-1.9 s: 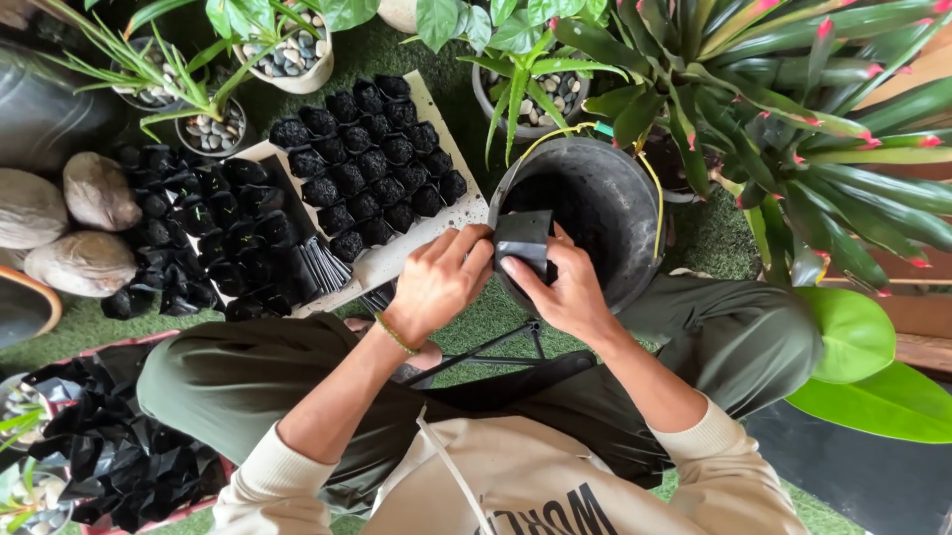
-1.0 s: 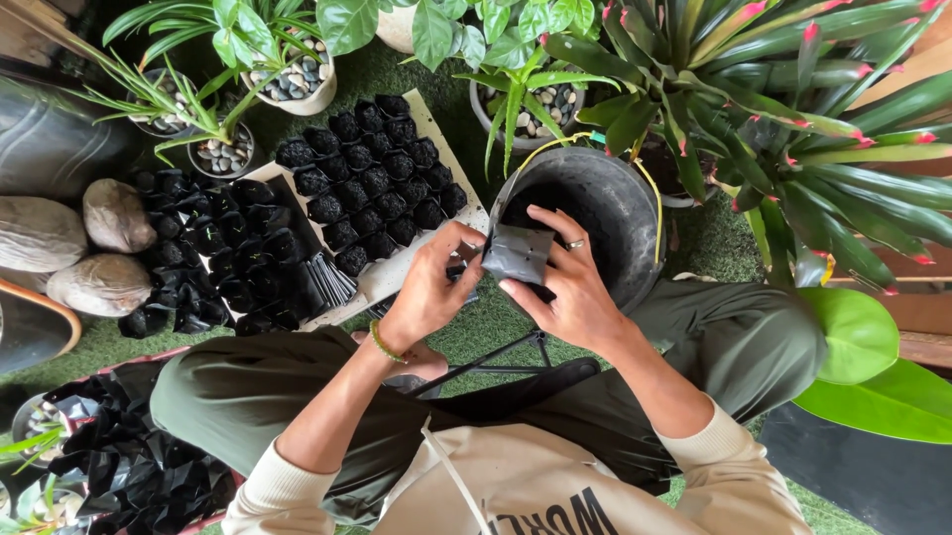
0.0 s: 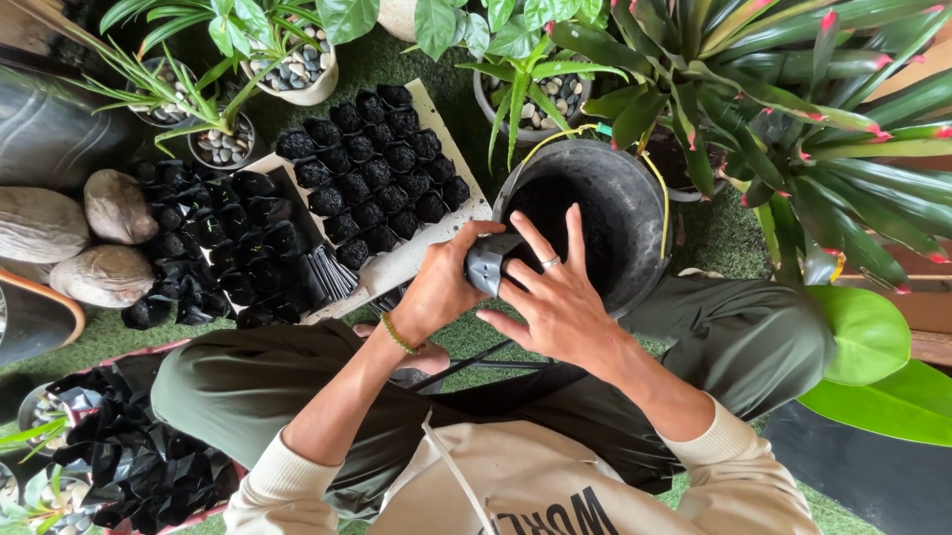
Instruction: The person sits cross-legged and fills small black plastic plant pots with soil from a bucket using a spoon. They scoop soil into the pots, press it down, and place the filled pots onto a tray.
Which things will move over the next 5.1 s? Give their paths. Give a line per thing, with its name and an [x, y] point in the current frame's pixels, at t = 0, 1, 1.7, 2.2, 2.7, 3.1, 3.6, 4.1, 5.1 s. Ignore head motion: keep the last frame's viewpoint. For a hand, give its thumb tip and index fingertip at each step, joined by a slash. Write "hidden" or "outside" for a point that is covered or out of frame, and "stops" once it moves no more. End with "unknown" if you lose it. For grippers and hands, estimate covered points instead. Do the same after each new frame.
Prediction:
small black plastic plant pot: [492, 263] [511, 203] [495, 192] [498, 199] [498, 204] [497, 202] [499, 200] [524, 194] [566, 216]
metal spoon: hidden hidden hidden hidden hidden [585, 220] [565, 244] [597, 219] [634, 213]
left hand: [492, 290]/[505, 227] [544, 230]/[534, 164] [528, 216]/[515, 160] [528, 224]/[521, 164] [527, 229]/[521, 167] [525, 226]/[517, 165] [531, 222]/[520, 160] [549, 217]/[539, 154] [559, 235]/[573, 181]
right hand: [477, 313]/[498, 289] [557, 286]/[547, 273] [603, 219]/[600, 219] [574, 243]/[572, 244] [567, 259]/[562, 260] [594, 222]/[587, 218] [581, 240]/[569, 240] [626, 210]/[609, 213] [657, 205]/[634, 207]

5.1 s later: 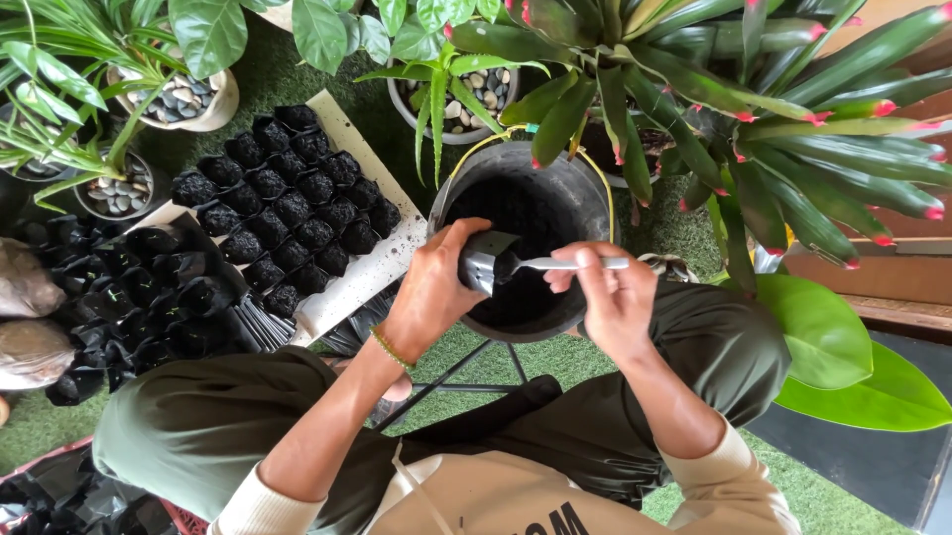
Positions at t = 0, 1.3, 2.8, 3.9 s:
small black plastic plant pot: [488, 262] [471, 259] [415, 248] [467, 247]
metal spoon: [553, 263] [518, 282] [512, 268] [567, 251]
left hand: [483, 282]/[489, 222] [503, 279]/[489, 215] [451, 261]/[421, 198] [485, 275]/[468, 210]
right hand: [577, 253]/[554, 255] [533, 323]/[521, 305] [527, 261]/[516, 261] [620, 239]/[588, 242]

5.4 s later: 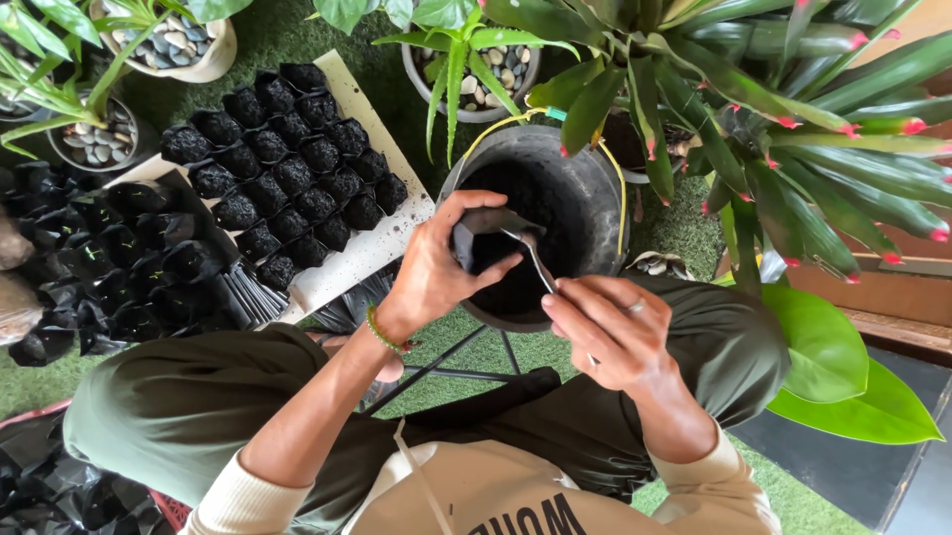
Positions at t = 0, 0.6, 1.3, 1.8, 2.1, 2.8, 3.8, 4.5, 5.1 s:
small black plastic plant pot: [491, 242] [488, 243] [492, 247] [479, 235] [470, 238] [439, 235] [487, 236] [496, 251] [486, 241]
metal spoon: [543, 273] [530, 295] [519, 282] [635, 224] [560, 219] [518, 258] [619, 253] [548, 277] [539, 282]
left hand: [521, 266]/[509, 197] [511, 274]/[507, 192] [509, 274]/[508, 196] [506, 257]/[491, 189] [506, 258]/[484, 187] [488, 269]/[465, 197] [492, 266]/[487, 192] [522, 279]/[507, 215] [511, 269]/[496, 198]
right hand: [554, 319]/[545, 302] [553, 353]/[539, 330] [530, 332]/[521, 310] [708, 246]/[677, 233] [586, 217]/[574, 217] [535, 251]/[522, 253] [693, 251]/[650, 248] [563, 320]/[551, 302] [552, 338]/[543, 320]

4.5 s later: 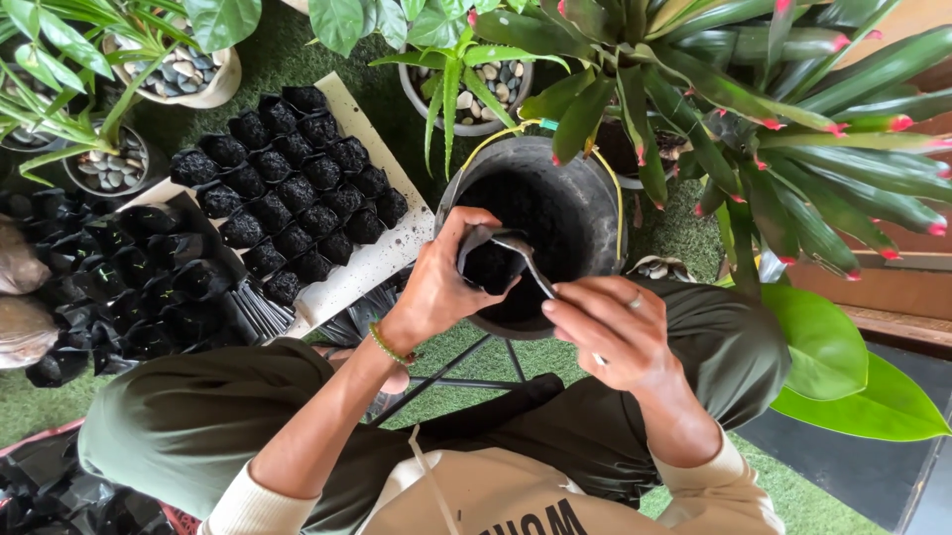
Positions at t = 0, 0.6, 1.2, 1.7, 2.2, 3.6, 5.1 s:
small black plastic plant pot: [492, 259] [481, 248] [481, 250] [484, 253] [484, 258] [481, 249] [445, 264]
metal spoon: [541, 281] [533, 286] [534, 301] [511, 302] [517, 312] [536, 292] [520, 255]
left hand: [518, 285]/[501, 223] [506, 275]/[490, 207] [506, 279]/[486, 208] [500, 282]/[488, 211] [504, 286]/[492, 215] [505, 281]/[486, 209] [487, 292]/[459, 220]
right hand: [557, 323]/[545, 306] [547, 340]/[538, 323] [561, 352]/[546, 332] [530, 352]/[516, 333] [543, 362]/[525, 342] [557, 338]/[546, 321] [528, 246]/[520, 247]

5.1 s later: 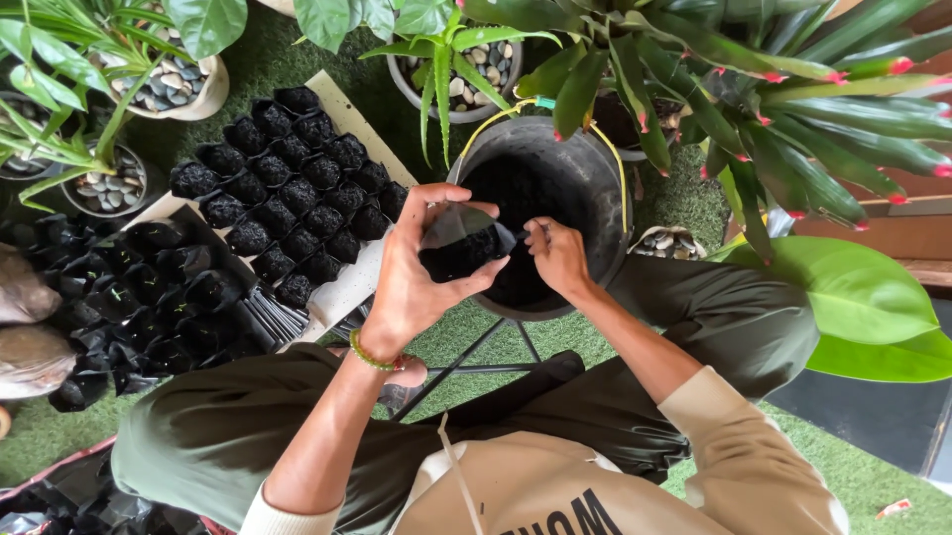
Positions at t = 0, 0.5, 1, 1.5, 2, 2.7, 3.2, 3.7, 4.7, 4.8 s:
small black plastic plant pot: [463, 242] [469, 233] [486, 232] [496, 235] [509, 248] [498, 245] stops
metal spoon: [527, 235] [538, 226] [630, 193] [608, 230] [560, 250] [550, 269] [555, 267] [542, 270] [556, 290] [536, 293]
left hand: [507, 267]/[473, 197] [504, 264]/[470, 195] [517, 259]/[493, 189] [505, 260]/[495, 197] [534, 277]/[518, 213] [525, 260]/[509, 199] [524, 265]/[509, 199] [525, 267]/[510, 197] [520, 268]/[507, 195] [518, 272]/[508, 197]
right hand: [534, 226]/[525, 227] [564, 214]/[548, 220] [689, 177]/[653, 180] [676, 213]/[639, 223] [595, 262]/[573, 257] [579, 318]/[567, 301] [577, 319]/[566, 300] [565, 318]/[552, 301] [596, 343]/[580, 321] [569, 336]/[556, 319]

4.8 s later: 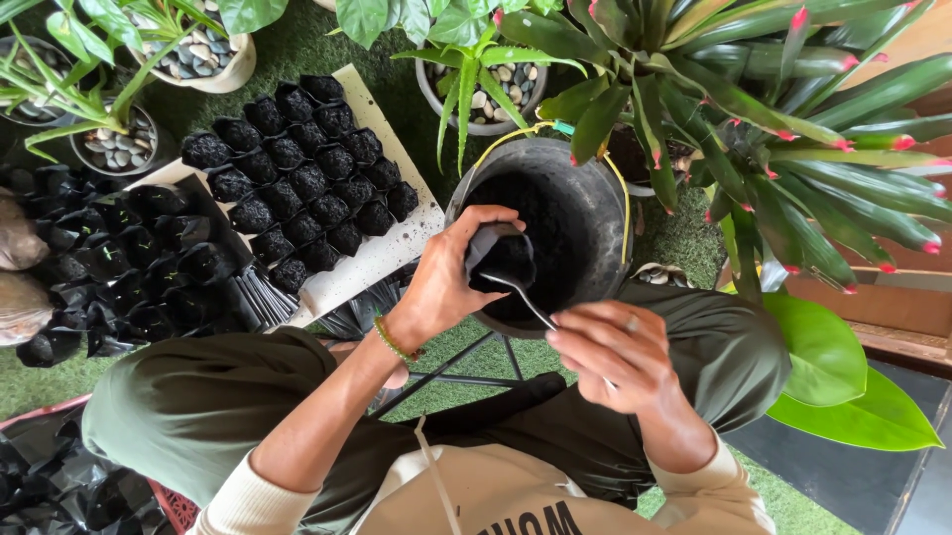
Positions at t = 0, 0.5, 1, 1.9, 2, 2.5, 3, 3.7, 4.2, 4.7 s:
metal spoon: [535, 309] [538, 297] [541, 286] [554, 290] [550, 299] [542, 300] [535, 298] [556, 272] [561, 283] [530, 296]
left hand: [518, 287]/[519, 212] [515, 291]/[522, 207] [514, 282]/[516, 205] [510, 277]/[509, 202] [510, 279]/[504, 207] [514, 279]/[508, 207] [510, 281]/[505, 207] [519, 280]/[515, 202] [514, 281]/[511, 203] [521, 279]/[500, 218]
right hand: [563, 356]/[551, 338] [556, 346]/[545, 327] [557, 334]/[547, 316] [579, 330]/[565, 315] [585, 341]/[567, 326] [574, 342]/[555, 326] [553, 348]/[538, 330] [580, 309]/[568, 297] [574, 340]/[565, 321] [552, 349]/[540, 329]

